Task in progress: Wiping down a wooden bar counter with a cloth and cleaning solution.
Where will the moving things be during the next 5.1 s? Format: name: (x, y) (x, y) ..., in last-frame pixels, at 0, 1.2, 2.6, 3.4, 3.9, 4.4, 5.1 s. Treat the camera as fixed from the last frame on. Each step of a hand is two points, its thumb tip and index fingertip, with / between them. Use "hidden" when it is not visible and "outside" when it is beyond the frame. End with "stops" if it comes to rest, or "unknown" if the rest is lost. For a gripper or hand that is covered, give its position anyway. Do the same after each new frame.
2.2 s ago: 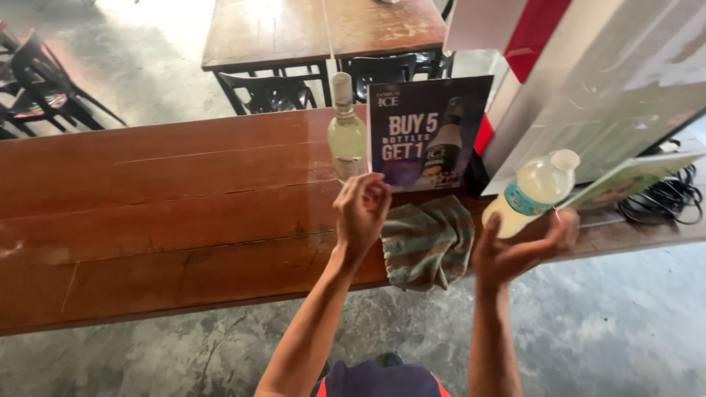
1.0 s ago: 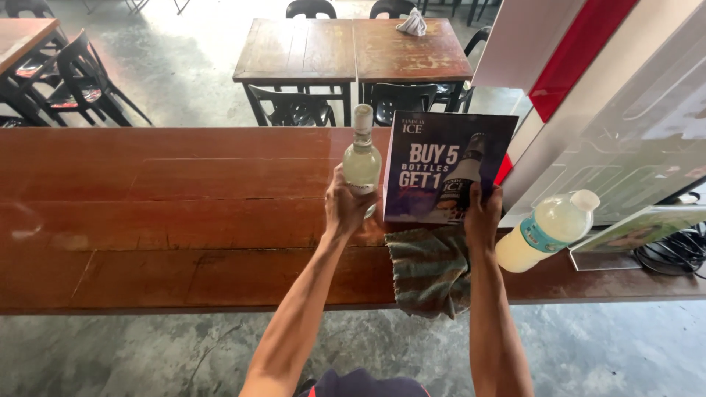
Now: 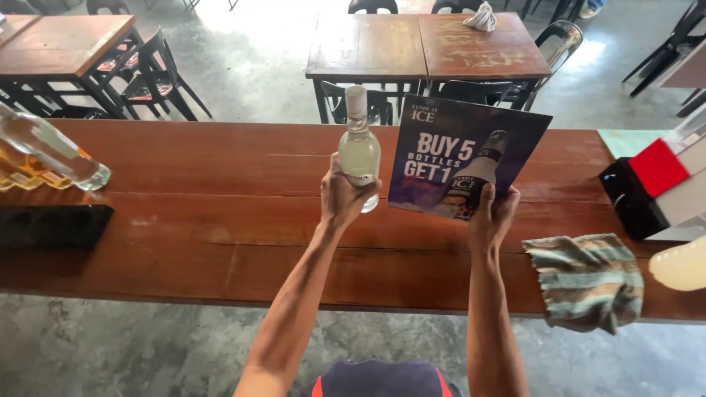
clear glass liquor bottle: (360, 156) (216, 149) (150, 144) (151, 161) stops
purple promotional tent sign: (461, 160) (322, 142) (222, 148) (214, 151) stops
striped cleaning cloth: (586, 281) (586, 281) (586, 281) (586, 281) (586, 281) (586, 281) (579, 241)
left hand: (382, 183)/(352, 156) (236, 157)/(208, 134) (171, 159)/(151, 146) (230, 179)/(228, 168) (342, 198)/(340, 180) (473, 226)/(473, 209) (601, 256)/(617, 235)
right hand: (490, 184)/(494, 187) (354, 162)/(361, 162) (258, 159)/(269, 161) (294, 164)/(310, 161) (406, 186)/(416, 182) (536, 229)/(543, 225) (602, 223)/(606, 221)

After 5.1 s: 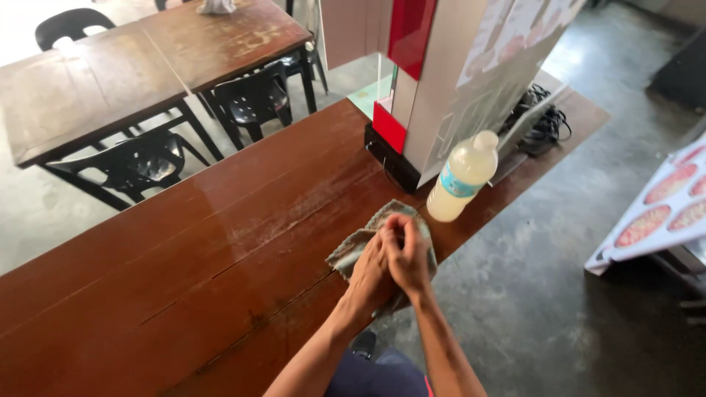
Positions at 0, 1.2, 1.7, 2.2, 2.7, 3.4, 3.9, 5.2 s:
plastic bottle of cleaning solution with teal label: (462, 179) (469, 229) (460, 229) (387, 205) (283, 240) (199, 279) stops
striped cleaning cloth: (381, 251) (376, 273) (373, 279) (359, 286) (336, 302) (338, 296) (356, 249) (374, 221)
left hand: (400, 260)/(402, 233) (408, 296)/(375, 270) (404, 302)/(367, 279) (385, 310)/(345, 292) (359, 317)/(319, 301) (358, 301)/(326, 268) (349, 259)/(325, 234) (390, 237)/(368, 213)
right hand: (386, 230)/(389, 224) (460, 246)/(461, 188) (462, 244)/(448, 199) (392, 225)/(379, 182) (288, 266)/(273, 209) (306, 281)/(300, 247) (365, 236)/(357, 209) (395, 235)/(381, 213)

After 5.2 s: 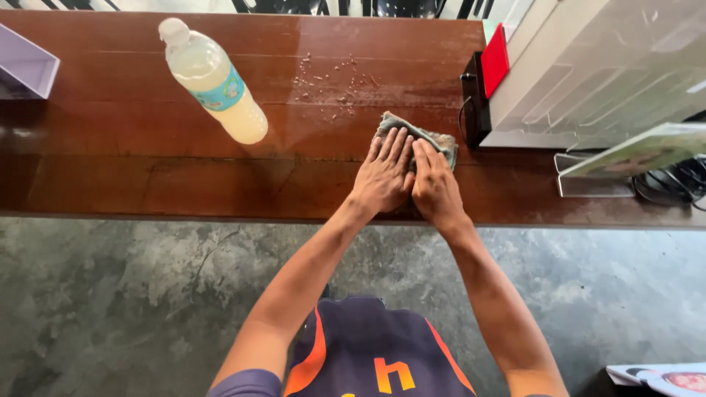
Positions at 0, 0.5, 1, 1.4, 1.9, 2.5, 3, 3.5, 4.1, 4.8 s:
striped cleaning cloth: (415, 158) (415, 176) (404, 124) (405, 60) (412, 38) (405, 103) (418, 162) (424, 189) (423, 180) (415, 118)
left hand: (412, 172)/(409, 138) (402, 193)/(395, 160) (399, 125)/(396, 96) (399, 59)/(392, 36) (406, 41)/(401, 19) (400, 115)/(391, 87) (408, 190)/(400, 156) (419, 207)/(408, 175) (407, 197)/(406, 162) (407, 114)/(401, 83)
right hand: (415, 171)/(417, 142) (406, 189)/(416, 159) (400, 120)/(411, 94) (400, 60)/(406, 36) (408, 40)/(416, 19) (402, 111)/(408, 84) (408, 188)/(421, 154) (453, 188)/(463, 174) (425, 194)/(440, 170) (411, 112)/(423, 86)

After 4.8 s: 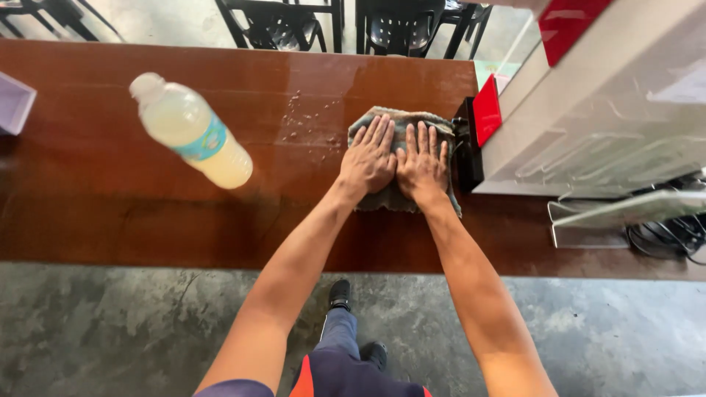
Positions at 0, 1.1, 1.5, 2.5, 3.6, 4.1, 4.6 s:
striped cleaning cloth: (403, 158) (416, 96) (401, 131) (363, 236) (349, 109) (356, 107) (344, 132)
left hand: (394, 155)/(388, 122) (409, 81)/(400, 56) (393, 130)/(385, 100) (353, 248)/(338, 212) (339, 96)/(324, 71) (343, 84)/(336, 81) (337, 129)/(329, 103)
right hand: (398, 152)/(411, 125) (413, 78)/(425, 59) (399, 126)/(412, 103) (358, 240)/(370, 207) (344, 96)/(350, 73) (350, 82)/(358, 87) (343, 127)/(351, 102)

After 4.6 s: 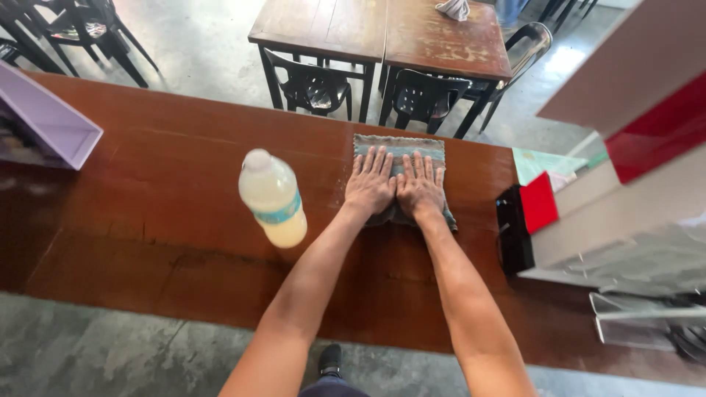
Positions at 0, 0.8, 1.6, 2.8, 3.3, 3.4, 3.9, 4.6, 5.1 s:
striped cleaning cloth: (399, 179) (366, 268) (356, 262) (359, 191) (366, 149) (367, 148) (372, 151) (364, 179) (362, 231)
left hand: (396, 175)/(389, 151) (360, 276)/(349, 242) (340, 262)/(337, 227) (351, 180)/(336, 152) (357, 135)/(339, 111) (358, 130)/(341, 109) (358, 120)/(347, 127) (355, 180)/(352, 156) (352, 236)/(351, 207)
right hand: (400, 174)/(408, 152) (366, 271)/(374, 240) (349, 263)/(365, 235) (357, 184)/(363, 160) (363, 138)/(365, 119) (364, 133)/(366, 116) (364, 124)/(369, 133) (360, 178)/(367, 155) (360, 231)/(369, 204)

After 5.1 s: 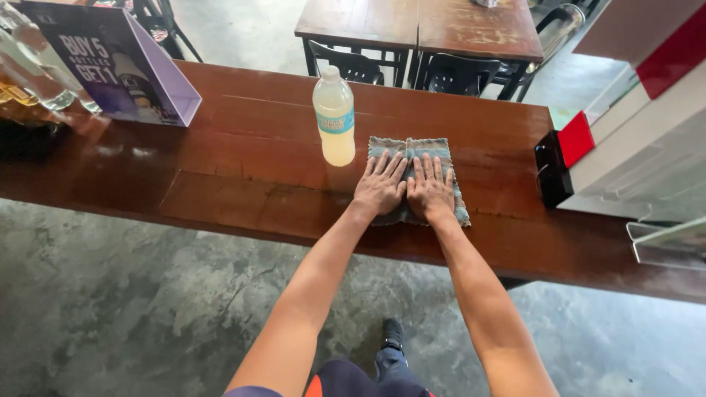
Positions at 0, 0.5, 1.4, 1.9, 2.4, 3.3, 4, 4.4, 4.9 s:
striped cleaning cloth: (413, 180) (406, 212) (421, 218) (505, 227) (575, 241) (472, 231) (423, 219) (419, 191) (430, 142)
left hand: (404, 183)/(403, 158) (395, 224)/(394, 194) (409, 251)/(415, 205) (489, 241)/(501, 210) (555, 267)/(580, 228) (460, 255)/(463, 218) (425, 223)/(414, 190) (429, 182)/(410, 153) (435, 132)/(418, 110)
right hand: (411, 179)/(418, 157) (403, 217)/(411, 191) (420, 239)/(425, 214) (507, 245)/(514, 219) (580, 261)/(595, 239) (459, 245)/(475, 219) (416, 221)/(427, 193) (417, 183)/(430, 158) (426, 137)/(434, 115)

